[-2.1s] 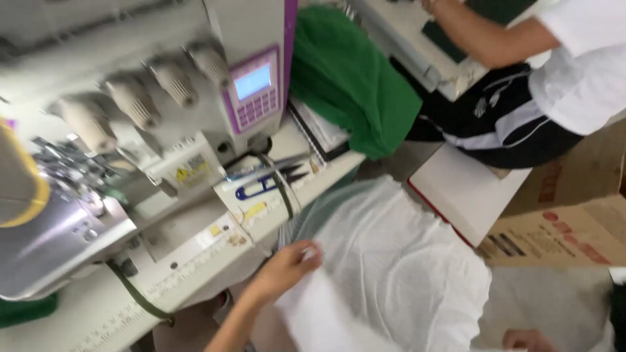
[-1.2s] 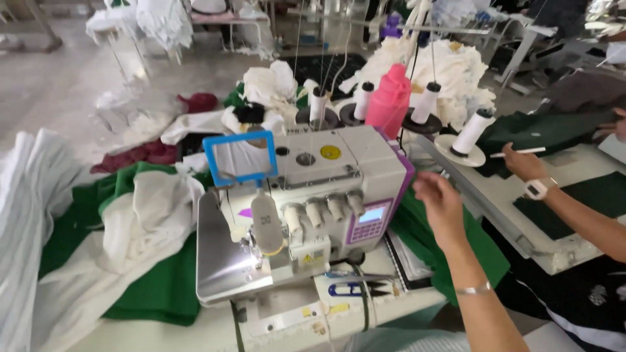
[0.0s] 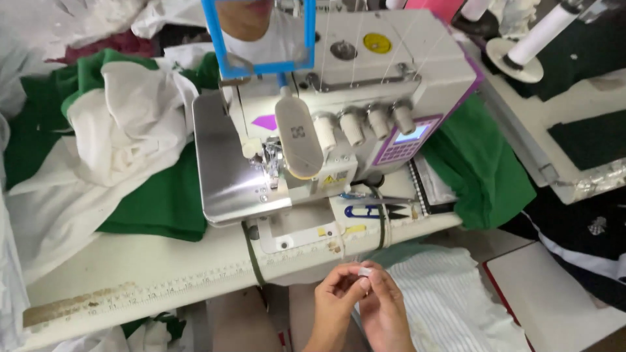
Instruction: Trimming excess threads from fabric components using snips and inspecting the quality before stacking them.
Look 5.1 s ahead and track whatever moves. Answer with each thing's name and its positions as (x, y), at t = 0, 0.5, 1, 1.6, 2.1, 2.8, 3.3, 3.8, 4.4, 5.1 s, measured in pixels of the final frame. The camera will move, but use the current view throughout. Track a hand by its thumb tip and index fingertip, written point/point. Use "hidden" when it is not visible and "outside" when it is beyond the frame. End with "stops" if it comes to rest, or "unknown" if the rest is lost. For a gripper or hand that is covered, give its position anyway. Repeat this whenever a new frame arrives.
blue-handled thread snips: (375, 211) (359, 209) (357, 279) (410, 213) (334, 282) (335, 286) (334, 287) (333, 286) (333, 286) (340, 276)
small white label: (365, 271) (317, 246) (322, 247) (316, 260) (307, 271) (310, 275) (309, 276) (308, 276) (309, 276) (318, 275)
left hand: (367, 279)/(363, 271) (318, 248)/(318, 236) (321, 249)/(322, 246) (316, 263)/(318, 263) (308, 273)/(309, 274) (310, 276)/(310, 279) (311, 277)/(310, 279) (310, 276)/(310, 278) (311, 277)/(311, 278) (312, 276)/(315, 273)
right hand: (373, 275)/(363, 268) (348, 216)/(361, 207) (359, 294)/(367, 298) (394, 220)/(397, 209) (338, 287)/(329, 300) (333, 287)/(342, 307) (332, 288)/(342, 308) (332, 289)/(345, 307) (332, 288)/(345, 308) (341, 279)/(322, 283)

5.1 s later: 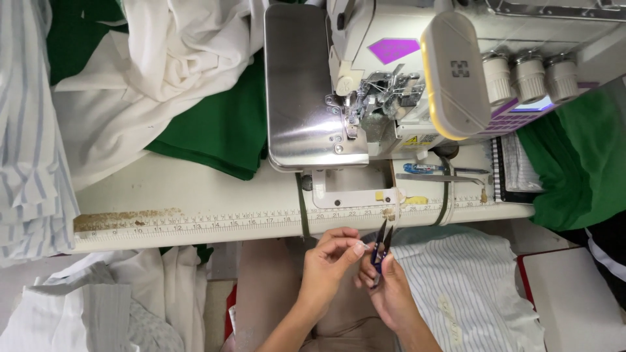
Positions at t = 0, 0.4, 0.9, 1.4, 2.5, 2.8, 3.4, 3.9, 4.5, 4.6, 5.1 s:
blue-handled thread snips: (380, 248) (421, 252) (407, 235) (364, 268) (367, 265) (367, 265) (368, 265) (361, 269) (371, 204) (371, 202) (383, 238)
small white label: (367, 247) (381, 245) (363, 252) (353, 240) (355, 245) (355, 245) (356, 247) (333, 233) (302, 217) (302, 216) (322, 225)
small white label piece: hidden hidden hidden hidden hidden hidden hidden hidden (326, 225) (326, 224) (351, 234)
left hand: (361, 248)/(363, 245) (354, 250)/(349, 231) (360, 251)/(356, 252) (351, 240)/(353, 241) (358, 245)/(359, 245) (357, 246)/(358, 245) (358, 247)/(358, 249) (332, 232)/(333, 235) (313, 229)/(300, 221) (315, 228)/(299, 219) (344, 235)/(320, 227)
right hand: (389, 256)/(364, 253) (383, 251)/(384, 252) (399, 252)/(386, 226) (368, 261)/(356, 279) (373, 260)/(360, 281) (372, 261)/(360, 282) (374, 260)/(363, 283) (372, 262)/(345, 269) (357, 207)/(366, 203) (358, 208)/(361, 205) (358, 238)/(355, 237)

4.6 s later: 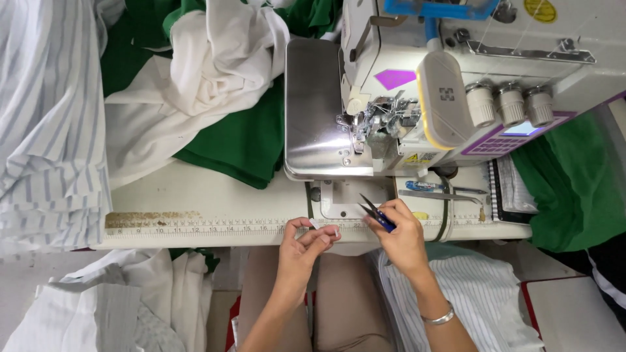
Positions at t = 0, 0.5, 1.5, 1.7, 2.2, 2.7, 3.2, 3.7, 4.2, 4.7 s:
blue-handled thread snips: (379, 215) (388, 249) (385, 251) (390, 247) (387, 249) (389, 259) (376, 269) (378, 262) (386, 191) (254, 170)
small white label: (314, 224) (336, 231) (334, 234) (324, 235) (329, 237) (328, 231) (326, 235) (337, 235) (333, 229) (438, 212)
small white label piece: (336, 233) (360, 243) (355, 244) (369, 242) (352, 248) (358, 248) (354, 254) (352, 266) (342, 238) hidden
left hand: (326, 236)/(312, 227) (353, 242)/(330, 235) (352, 245)/(328, 238) (345, 242)/(321, 237) (346, 244)/(325, 239) (350, 249)/(324, 235) (350, 253)/(324, 242) (353, 262)/(331, 243) (344, 238)/(331, 229) (249, 230)/(249, 232)
right hand: (366, 220)/(369, 218) (366, 247)/(363, 246) (358, 249)/(357, 247) (360, 247)/(365, 237) (352, 252)/(355, 242) (366, 250)/(365, 249) (360, 261)/(359, 255) (356, 267)/(354, 257) (391, 197)/(380, 174) (258, 205)/(257, 189)

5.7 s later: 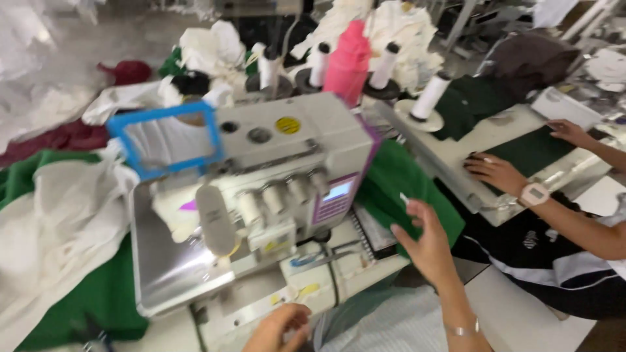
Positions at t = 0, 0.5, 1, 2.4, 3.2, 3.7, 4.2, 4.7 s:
small white label: (405, 199) (360, 109) stops
small white label piece: hidden hidden hidden (375, 164) (373, 166) (392, 165) (409, 164) (402, 164)
green fabric piece: (406, 196) (406, 196) (420, 192) (421, 172) (421, 172) (421, 172) (429, 178) (431, 176)
left hand: (306, 328)/(307, 312) (388, 277)/(389, 274) (402, 260)/(407, 254) (374, 172)/(368, 176) (387, 194)/(377, 184) (389, 202)/(382, 198) (384, 203)/(373, 197) (428, 202)/(413, 177)
right hand: (389, 231)/(402, 206) (359, 197)/(366, 161) (390, 165)/(406, 151) (379, 162)/(376, 164) (376, 168)/(376, 168) (374, 172)/(375, 174) (410, 162)/(410, 166) (404, 162)/(402, 165)

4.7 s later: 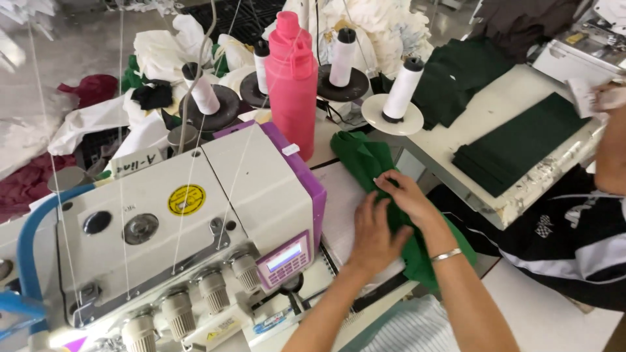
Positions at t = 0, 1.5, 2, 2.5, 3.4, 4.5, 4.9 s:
left hand: (407, 232)/(388, 202) (408, 239)/(396, 208) stops
right hand: (376, 178)/(376, 181) (334, 198)/(341, 198) (335, 198)/(342, 197) (335, 198)/(341, 197) (332, 196)/(342, 195) (335, 199)/(344, 198) (337, 195)/(347, 195)

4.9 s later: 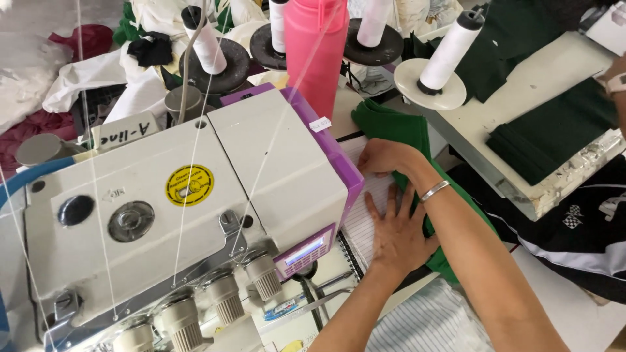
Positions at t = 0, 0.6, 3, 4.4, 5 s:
small white label: (320, 124) (320, 124) hidden outside outside
left hand: (437, 232)/(425, 199) (433, 233)/(423, 199) outside outside outside
right hand: (357, 174)/(367, 175) (369, 173)/(363, 159) (396, 162)/(411, 144) outside outside

